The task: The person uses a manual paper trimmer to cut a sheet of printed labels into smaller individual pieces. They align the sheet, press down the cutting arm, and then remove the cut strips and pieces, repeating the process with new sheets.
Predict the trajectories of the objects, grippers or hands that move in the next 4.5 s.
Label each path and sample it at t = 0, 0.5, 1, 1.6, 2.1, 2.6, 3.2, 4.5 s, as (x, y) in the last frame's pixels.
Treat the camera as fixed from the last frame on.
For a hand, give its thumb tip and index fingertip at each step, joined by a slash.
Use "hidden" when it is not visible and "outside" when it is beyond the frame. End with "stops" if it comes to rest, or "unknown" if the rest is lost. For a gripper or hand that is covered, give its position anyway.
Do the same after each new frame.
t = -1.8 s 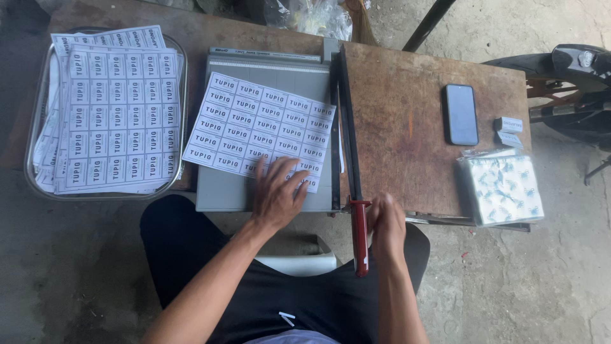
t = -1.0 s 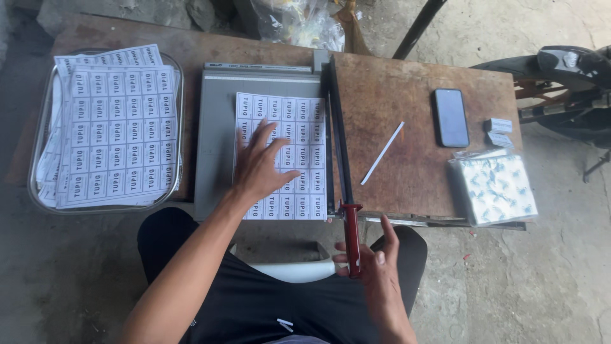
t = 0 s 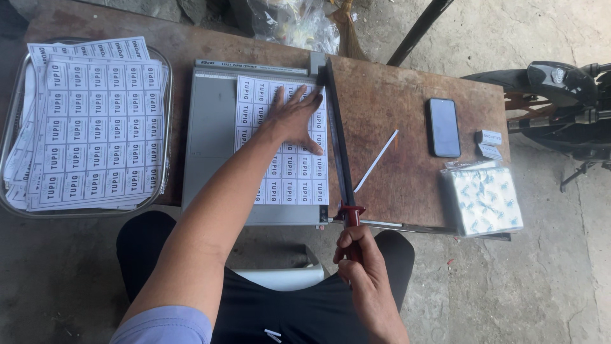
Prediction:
printed TUPIG label sheet: (282, 141) (279, 137) (276, 136) (279, 133) (251, 171) (254, 161) (263, 134) (262, 125)
left hand: (317, 160)/(320, 94) (318, 156)/(314, 115) (312, 218)/(322, 198) (313, 216)/(322, 194) (270, 223)/(271, 218) (308, 142)/(280, 101) (312, 164)/(317, 102) (316, 168)/(321, 162)
right hand: (345, 267)/(341, 248) (340, 267)/(337, 250) (343, 266)/(342, 246) (343, 269)/(344, 254) (368, 227)/(368, 196) (339, 159)/(337, 157) (338, 257)/(347, 217) (327, 261)/(335, 243)

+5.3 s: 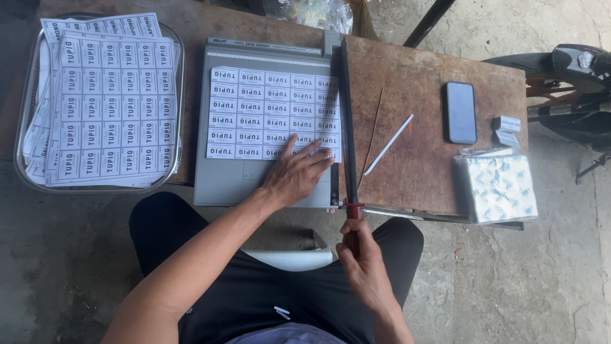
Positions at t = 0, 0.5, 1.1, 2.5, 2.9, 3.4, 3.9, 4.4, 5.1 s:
printed TUPIG label sheet: (274, 115) (262, 129) (266, 144) (288, 160) (288, 145) (291, 135) (293, 134) (292, 130) (289, 124)
trimmer cutting arm with red handle: (351, 172) (359, 186) (359, 186) (359, 186) (353, 184) (353, 175) (353, 177) (350, 177) (350, 173)
thin yellowish paper offcut: hidden hidden (361, 144) (362, 156) (386, 133) stops
left hand: (322, 174)/(331, 162) (312, 184)/(313, 181) (279, 196)/(265, 191) (310, 151)/(303, 107) (315, 149)/(321, 88) (314, 141)/(329, 82) (316, 141)/(330, 84) (318, 137)/(330, 90) (313, 195)/(325, 183)
right hand: (340, 249)/(342, 235) (398, 218)/(383, 192) (349, 144)/(356, 129) (369, 149)/(367, 139) (370, 236)/(378, 202) (344, 254)/(345, 225) (345, 256)/(348, 228) (340, 259)/(343, 232) (346, 254)/(350, 226)

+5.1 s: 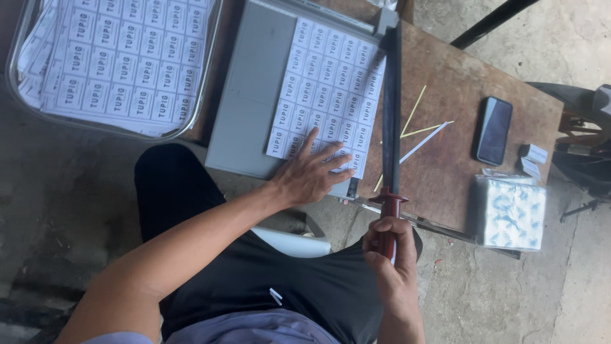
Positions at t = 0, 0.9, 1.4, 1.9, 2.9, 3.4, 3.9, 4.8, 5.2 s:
printed TUPIG label sheet: (327, 97) (326, 97) (310, 114) (292, 126) (338, 97) (339, 94) (340, 94) (341, 87) (341, 88)
trimmer cutting arm with red handle: (390, 172) (386, 173) (395, 174) (395, 174) (401, 179) (395, 177) (391, 178) (392, 173) (391, 172)
thin yellowish paper offcut: hidden hidden (386, 124) (408, 147) (434, 146) stops
left hand: (334, 182)/(350, 172) (331, 181)/(349, 172) (315, 190)/(330, 179) (292, 185)/(283, 163) (316, 129)/(308, 84) (318, 126)/(309, 82) (317, 126)/(310, 82) (356, 173)/(362, 146) (355, 174)/(362, 147)
right hand: (368, 257)/(379, 229) (363, 254)/(369, 231) (444, 206)/(442, 182) (396, 145)/(400, 135) (375, 251)/(383, 215) (373, 252)/(378, 219) (371, 254)/(373, 221) (371, 250)/(375, 215) (370, 248)/(374, 218)

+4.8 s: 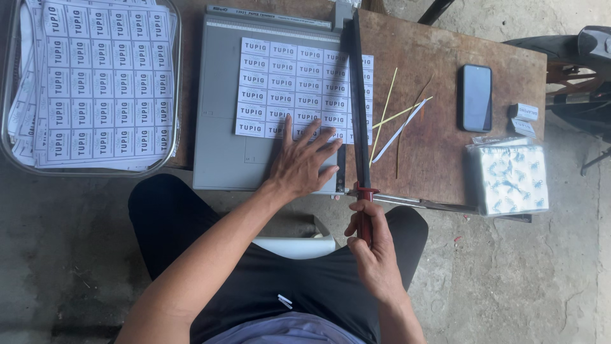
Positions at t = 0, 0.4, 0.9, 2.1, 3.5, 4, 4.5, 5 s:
printed TUPIG label sheet: (305, 91) (305, 92) (291, 92) (296, 88) (318, 93) stops
left hand: (335, 171)/(337, 143) (335, 171)/(337, 144) (334, 171)/(337, 147) (334, 173)/(338, 141) (293, 130)/(282, 91) (294, 130)/(282, 90) (294, 131)/(282, 90) (298, 135)/(283, 89)
right hand: (354, 243)/(351, 209) (353, 241)/(351, 211) (342, 240)/(342, 217) (374, 228)/(373, 201) (356, 242)/(360, 208) (354, 243)/(358, 209) stops

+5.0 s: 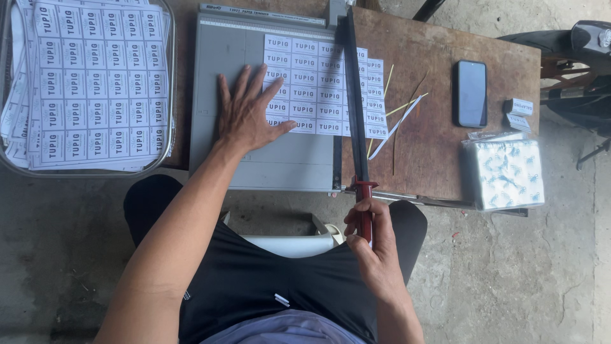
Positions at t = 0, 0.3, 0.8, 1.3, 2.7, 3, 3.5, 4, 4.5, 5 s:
printed TUPIG label sheet: (316, 86) (315, 86) (307, 86) (303, 86) (311, 95) (329, 90) stops
trimmer cutting arm with red handle: (360, 161) (360, 160) (353, 158) (350, 156) (363, 158) (372, 154) (367, 158) stops
left hand: (296, 130)/(281, 83) (296, 131)/(281, 83) (296, 131)/(281, 83) (296, 132)/(281, 85) (295, 138)/(286, 90) (314, 134)/(304, 87) (316, 132)/(307, 84) (317, 133)/(307, 85) stops
right hand: (352, 238)/(356, 207) (352, 238)/(356, 207) (347, 239)/(347, 214) (342, 238)/(344, 218) (353, 243)/(358, 213) (368, 238)/(372, 210) (361, 242)/(365, 215) (360, 248)/(361, 220) stops

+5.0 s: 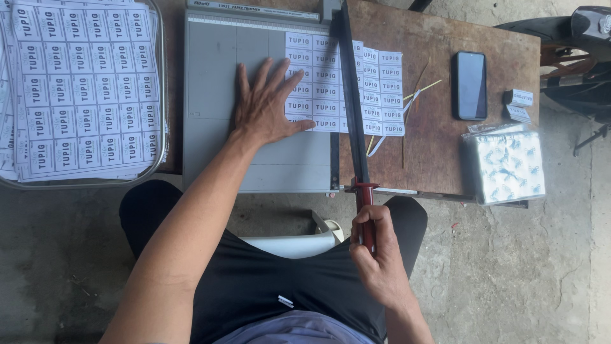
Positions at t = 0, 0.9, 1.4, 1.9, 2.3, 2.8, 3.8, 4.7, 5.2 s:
printed TUPIG label sheet: (325, 83) (311, 81) (311, 80) (312, 80) (311, 91) (339, 86) (337, 86) (333, 85) (324, 84)
trimmer cutting arm with red handle: (361, 161) (348, 157) (346, 155) (347, 156) (369, 161) (366, 159) (358, 160) (352, 158) (347, 157)
left hand: (315, 133)/(300, 75) (311, 130)/(300, 75) (311, 130)/(299, 75) (312, 129)/(301, 73) (299, 127)/(292, 78) (328, 126)/(322, 75) stops
right hand: (356, 248)/(358, 220) (341, 240)/(345, 225) (338, 240)/(343, 224) (336, 238)/(342, 222) (368, 224)/(367, 204) (356, 235)/(364, 210) (351, 240)/(356, 221) (347, 242)/(350, 226) (336, 240)/(341, 227)

